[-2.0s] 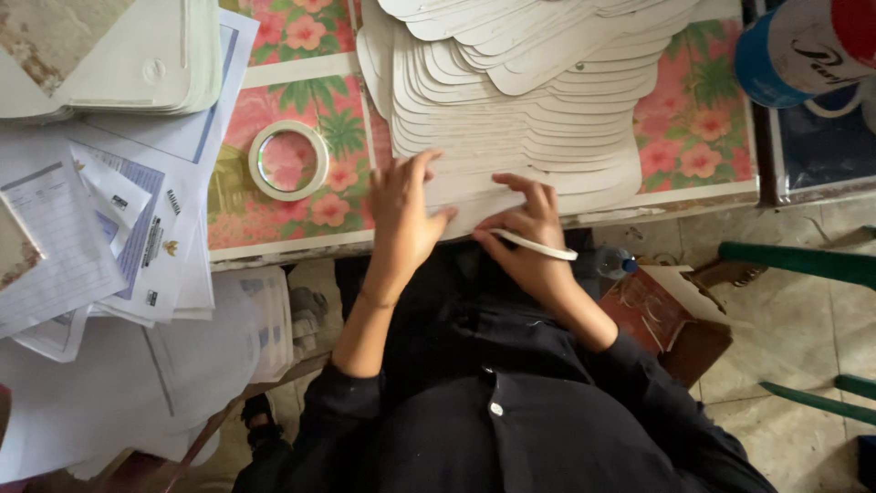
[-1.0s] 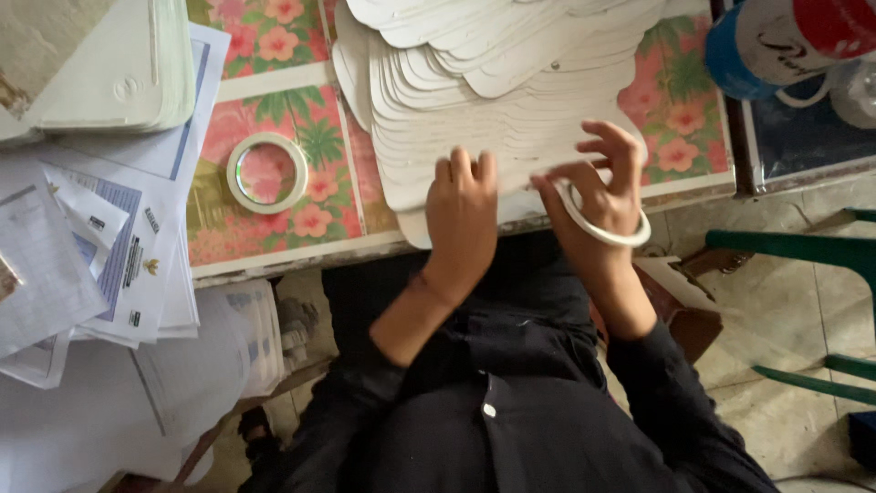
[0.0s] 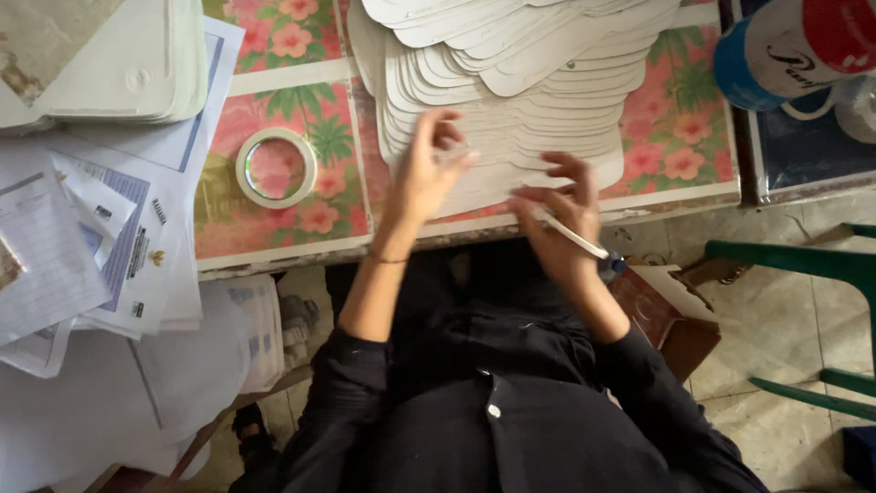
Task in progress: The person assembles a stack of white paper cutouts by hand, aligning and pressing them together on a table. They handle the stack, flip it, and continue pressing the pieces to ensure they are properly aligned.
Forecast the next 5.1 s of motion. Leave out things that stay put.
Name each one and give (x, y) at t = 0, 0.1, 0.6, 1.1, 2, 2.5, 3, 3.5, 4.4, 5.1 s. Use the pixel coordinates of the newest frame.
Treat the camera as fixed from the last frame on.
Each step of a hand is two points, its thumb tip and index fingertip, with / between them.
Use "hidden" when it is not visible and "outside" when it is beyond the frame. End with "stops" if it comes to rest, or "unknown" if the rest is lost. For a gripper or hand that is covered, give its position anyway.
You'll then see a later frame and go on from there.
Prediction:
thin white tape roll: (571, 234) (540, 232) (536, 229) (583, 208) (586, 192) (585, 221) (504, 222) (587, 201) (579, 191) (567, 225)
left hand: (480, 165)/(459, 122) (440, 189)/(421, 130) (440, 228)/(417, 170) (514, 217)/(493, 155) (513, 176)/(491, 125) (501, 162)/(495, 124) (433, 216)/(419, 165) (440, 223)/(422, 173) (505, 170)/(503, 113) (509, 159)/(489, 104)
right hand: (511, 206)/(518, 197) (481, 215)/(484, 209) (486, 206)/(491, 203) (534, 193)/(547, 188) (540, 172)/(543, 166) (528, 197)/(534, 187) (452, 220)/(459, 212) (530, 193)/(545, 186) (535, 171)/(538, 167) (515, 200)/(521, 190)

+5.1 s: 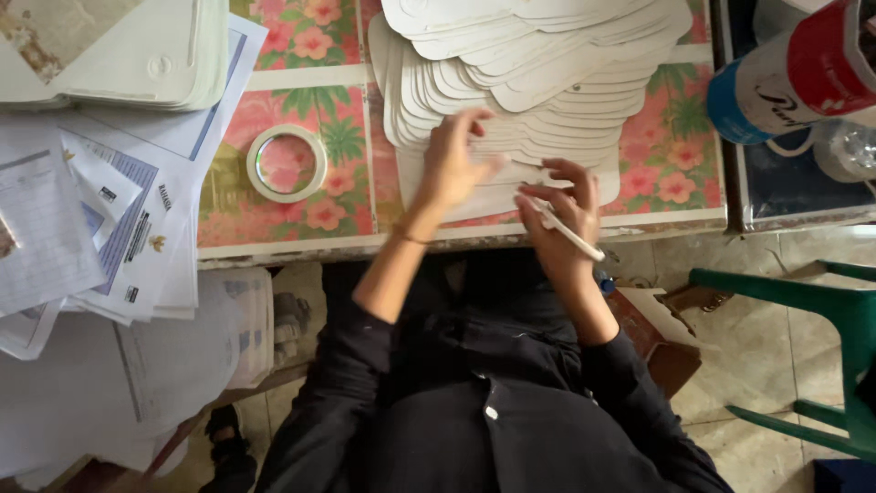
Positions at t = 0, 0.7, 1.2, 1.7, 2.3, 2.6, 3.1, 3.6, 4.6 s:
thin white tape roll: (567, 230) (553, 222) (591, 211) (575, 198) (573, 229) (512, 226) (568, 218) (597, 213) (581, 229)
left hand: (514, 164)/(499, 111) (440, 224)/(422, 164) (534, 220)/(518, 177) (503, 177)/(503, 119) (509, 176)/(496, 125) (440, 207)/(430, 151) (444, 222)/(425, 164) (513, 191)/(518, 176) (521, 182)/(499, 135)
right hand: (519, 203)/(525, 194) (503, 205)/(511, 199) (540, 187)/(554, 186) (537, 181)/(536, 173) (525, 197)/(531, 198) (461, 222)/(466, 215) (518, 203)/(526, 201) (543, 188)/(558, 188) (535, 194)/(541, 195)

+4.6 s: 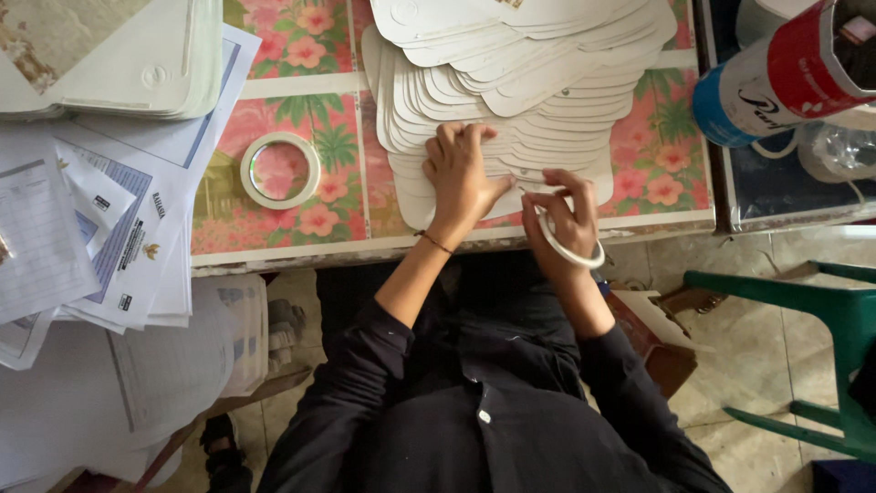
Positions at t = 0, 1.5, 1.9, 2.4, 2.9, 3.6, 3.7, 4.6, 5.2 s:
thin white tape roll: (569, 238) (592, 211) (569, 210) (566, 245) (501, 241) (573, 224) (575, 224) (568, 220) (511, 241)
left hand: (512, 193)/(489, 148) (495, 175)/(495, 174) (495, 193)/(492, 138) (507, 197)/(490, 143) (435, 231)/(420, 175) (479, 232)/(454, 174) (521, 236)/(501, 181) (513, 196)/(494, 136) (436, 223)/(420, 162)
right hand: (525, 205)/(530, 205) (540, 190)/(554, 189) (530, 196)/(531, 190) (518, 212)/(524, 211) (449, 235)/(456, 228) (528, 216)/(541, 212) (532, 207)/(544, 208) (532, 195)/(536, 196) (460, 233)/(467, 225)

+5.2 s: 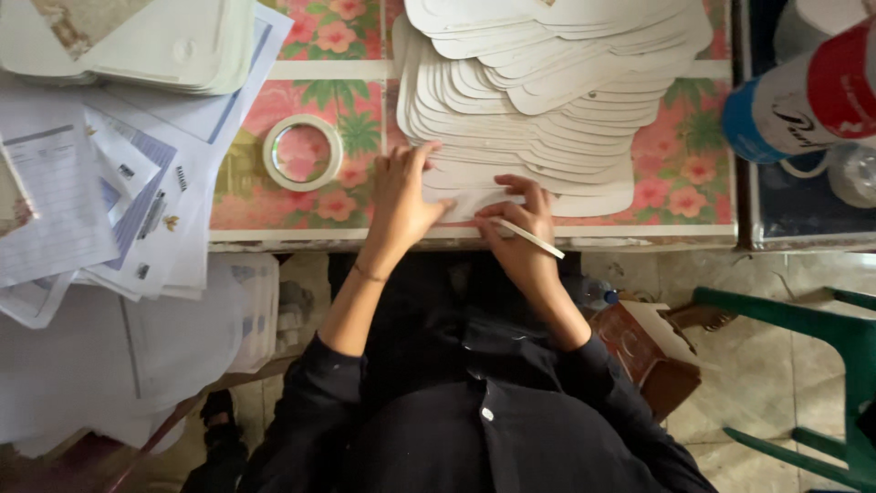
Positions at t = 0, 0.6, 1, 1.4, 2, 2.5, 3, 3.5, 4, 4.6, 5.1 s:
stack of white paper envelope cutouts: (537, 96) (537, 96) (537, 96) (551, 47) (537, 85) (537, 85) (537, 85) (537, 85) (537, 85) (542, 61) (540, 73)
thin white tape roll: (528, 238) (601, 219) (601, 219) (623, 204) (593, 219) (584, 235) (517, 237) (532, 228) (591, 219) (615, 190) (593, 208)
left hand: (453, 215)/(442, 153) (458, 230)/(434, 167) (559, 223)/(542, 176) (509, 139)/(536, 112) (531, 191)/(513, 120) (509, 166)/(488, 101) (456, 223)/(435, 157) (456, 228)/(435, 163) (458, 225)/(439, 168) (527, 144)/(523, 156) (520, 187)/(512, 121)
right hand: (478, 227)/(485, 219) (548, 206)/(563, 203) (554, 198)/(570, 196) (576, 162)/(581, 162) (558, 193)/(560, 189) (536, 207)/(543, 202) (466, 225)/(474, 220) (485, 213)/(494, 211) (542, 210)/(555, 204) (560, 167)/(572, 167) (552, 189)/(561, 175)

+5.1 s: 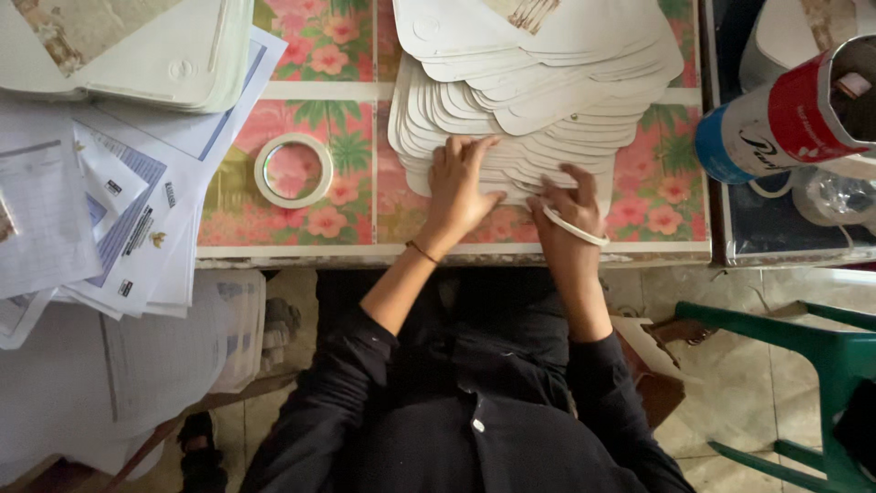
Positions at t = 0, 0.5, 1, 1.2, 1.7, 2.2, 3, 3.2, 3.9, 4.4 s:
stack of white paper envelope cutouts: (523, 99) (522, 85) (518, 48) (509, 49) (504, 53) (501, 92) (468, 249) (483, 235) outside (520, 131)
thin white tape roll: (575, 226) (563, 264) (681, 68) (647, 95) (619, 92) (642, 142) (636, 307) (631, 301) (736, 244) (697, 225)
left hand: (505, 205)/(497, 143) (511, 209)/(499, 146) (451, 18)/outside (459, 34)/outside (464, 62)/(425, 45) (452, 95)/(403, 75) (382, 259)/(385, 262) (405, 241)/(396, 238) (388, 163)/(364, 116) (332, 154)/(304, 95)
right hand: (536, 208)/(544, 194) (526, 233)/(532, 229) (647, 12)/(691, 16) (608, 49)/(656, 50) (556, 55)/(615, 39) (595, 113)/(634, 104) (589, 277)/(606, 261) (584, 267)/(603, 241) (704, 170)/(830, 170) (631, 156)/(763, 137)

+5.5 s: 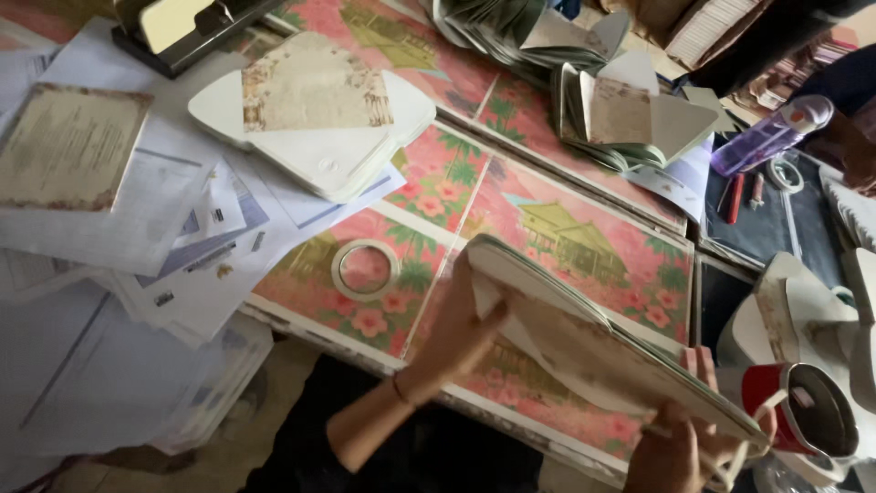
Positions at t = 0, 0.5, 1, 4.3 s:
stack of white paper envelope cutouts: (609, 348) (616, 302) (613, 307) hidden
thin white tape roll: (701, 463) (690, 439) (690, 438) hidden
left hand: (514, 302)/(492, 247) (529, 293)/(503, 249) (525, 204)/(521, 208) (456, 327)/(458, 325)
right hand: (684, 416)/(771, 414) (684, 399)/(757, 402) (671, 384)/(738, 374) unknown

